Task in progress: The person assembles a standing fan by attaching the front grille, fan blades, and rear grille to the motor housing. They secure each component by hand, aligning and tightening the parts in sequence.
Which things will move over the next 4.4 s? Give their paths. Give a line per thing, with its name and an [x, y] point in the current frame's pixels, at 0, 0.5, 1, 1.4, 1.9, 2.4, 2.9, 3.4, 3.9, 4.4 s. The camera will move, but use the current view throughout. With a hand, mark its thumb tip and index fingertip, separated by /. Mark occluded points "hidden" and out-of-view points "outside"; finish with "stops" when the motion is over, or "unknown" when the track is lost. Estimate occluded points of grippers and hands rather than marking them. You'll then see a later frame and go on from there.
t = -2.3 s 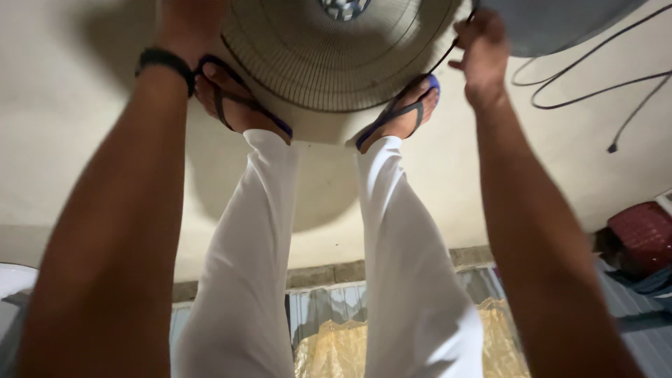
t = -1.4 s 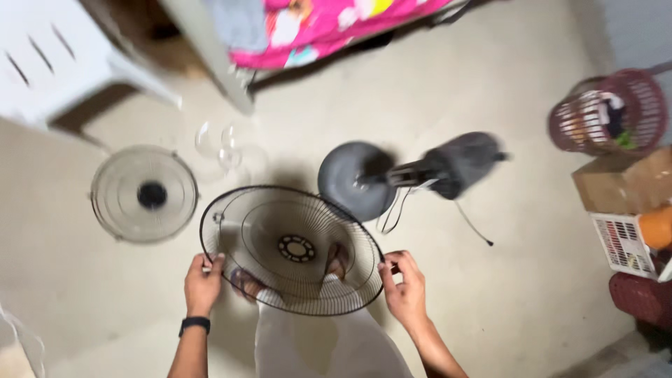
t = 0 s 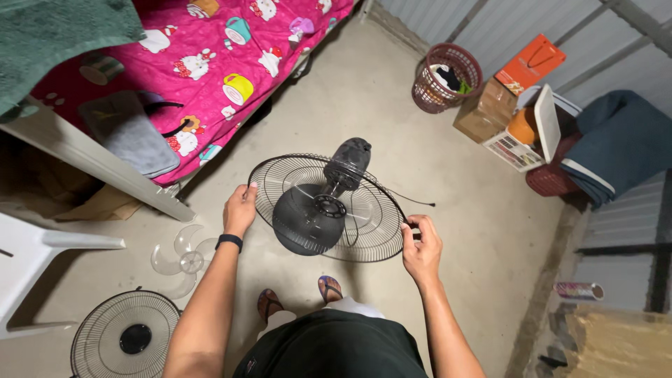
black wire rear fan grille: [328, 207] [327, 198] [329, 190] [330, 187] [331, 186] stops
left hand: [254, 185]/[251, 192] [255, 174]/[253, 179] [259, 164]/[256, 170] [262, 162]/[260, 168] [263, 162]/[262, 168] [264, 162]/[262, 167] [268, 162]/[266, 168] [271, 162]/[271, 170] stops
right hand: [405, 224]/[408, 220] [403, 218]/[406, 215] [403, 210]/[406, 208] [403, 204]/[406, 201] [403, 204]/[406, 200] [404, 202]/[406, 200] [406, 204]/[408, 200] [406, 204]/[410, 202] [404, 206]/[407, 202] [401, 207]/[406, 200]

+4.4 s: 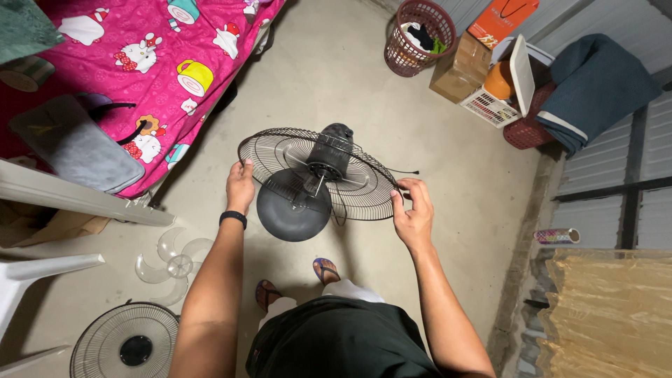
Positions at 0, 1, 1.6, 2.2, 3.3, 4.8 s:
black wire rear fan grille: [320, 174] [330, 196] stops
black plastic lock nut: hidden [205, 326] [205, 326] [205, 326] hidden [204, 286]
left hand: [249, 160]/[248, 160] [258, 319]/[254, 323] [283, 362]/[285, 366] outside [220, 306]/[218, 311] [205, 280]/[196, 285]
right hand: [394, 190]/[399, 182] [388, 204]/[405, 181] [342, 290]/[334, 273] [307, 338]/[299, 325] [278, 306]/[279, 301] [267, 295]/[268, 290]

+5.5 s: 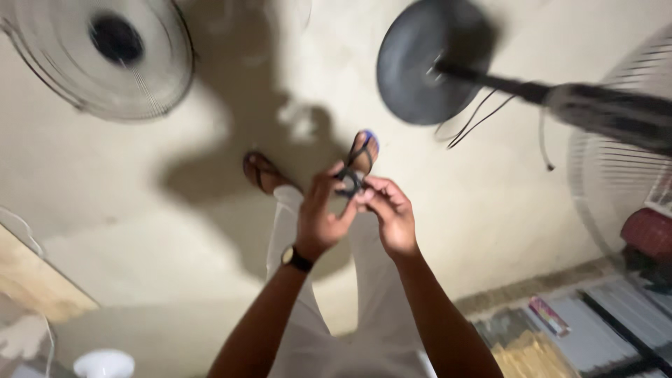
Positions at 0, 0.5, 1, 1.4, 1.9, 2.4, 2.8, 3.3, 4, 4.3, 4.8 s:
black plastic lock nut: [349, 183] [431, 269] [529, 295] [598, 260] [593, 178] [626, 168] [651, 145] [662, 144] [612, 135] [607, 135] [660, 154]
left hand: [357, 198]/[343, 184] [456, 348]/[482, 324] outside [657, 329]/outside [639, 215]/[652, 162] [667, 195]/[671, 146] outside outside [664, 125]/[618, 129] [655, 128]/[611, 128] outside
right hand: [369, 194]/[365, 181] [444, 303]/[462, 298] [543, 337]/[568, 327] [633, 313]/outside outside outside outside outside outside outside outside

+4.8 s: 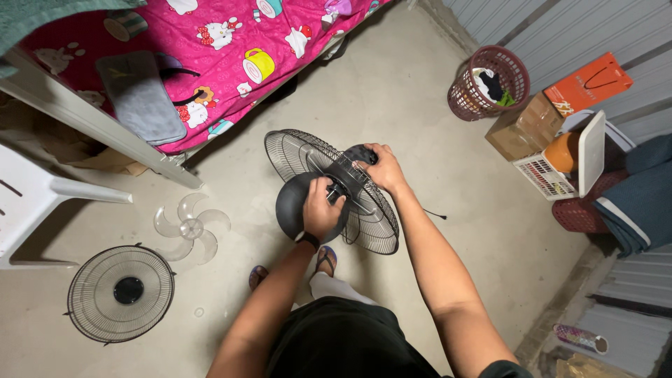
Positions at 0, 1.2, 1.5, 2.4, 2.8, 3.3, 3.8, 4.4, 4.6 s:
left hand: [343, 197]/[330, 182] [331, 183]/[331, 188] [339, 188]/[328, 181] [336, 186]/[331, 186] [342, 194]/[327, 183] [329, 182]/[334, 192] [343, 192]/[329, 184] [325, 180]/[336, 193] [325, 180]/[337, 196]

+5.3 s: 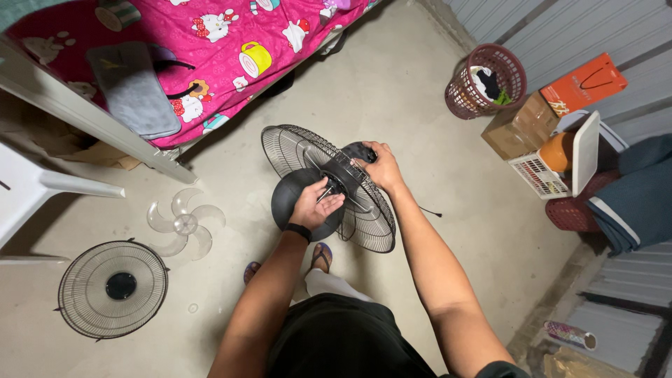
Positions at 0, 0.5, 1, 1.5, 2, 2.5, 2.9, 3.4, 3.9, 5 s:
left hand: [324, 179]/[333, 188] [338, 186]/[327, 179] [340, 196]/[328, 180] [327, 177]/[336, 189] [331, 182]/[327, 185] [337, 187]/[325, 182] [340, 191]/[324, 182] [331, 182]/[328, 187] stops

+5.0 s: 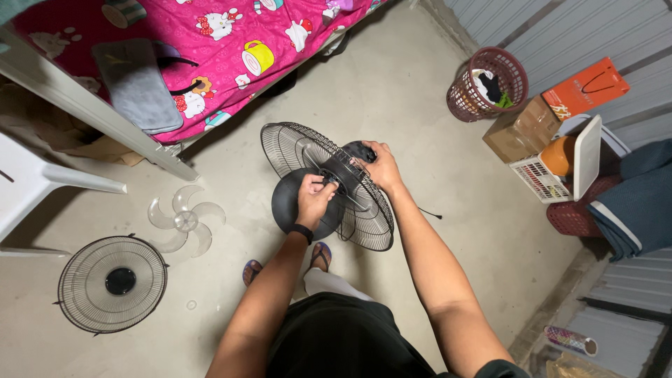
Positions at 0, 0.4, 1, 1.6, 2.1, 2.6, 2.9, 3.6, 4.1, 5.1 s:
black plastic lock nut: [331, 183] [330, 182] [329, 182] [329, 180] [328, 183] [329, 186] [335, 198] [335, 198] [335, 198] hidden
left hand: [335, 185]/[324, 179] [335, 184]/[324, 178] [334, 184]/[324, 179] [334, 184]/[323, 178] [330, 184]/[326, 184] [330, 188]/[324, 190] [322, 202]/[314, 204] [238, 359]/[233, 367] [215, 363]/[211, 370] [222, 274]/[215, 276]
right hand: [356, 162]/[364, 143] [353, 162]/[363, 143] [353, 160]/[362, 142] [351, 160]/[362, 142] [351, 160]/[360, 142] [350, 165]/[359, 146] [356, 174]/[365, 155] [378, 287]/[381, 292] [316, 291]/[320, 287] [266, 241]/[267, 239]

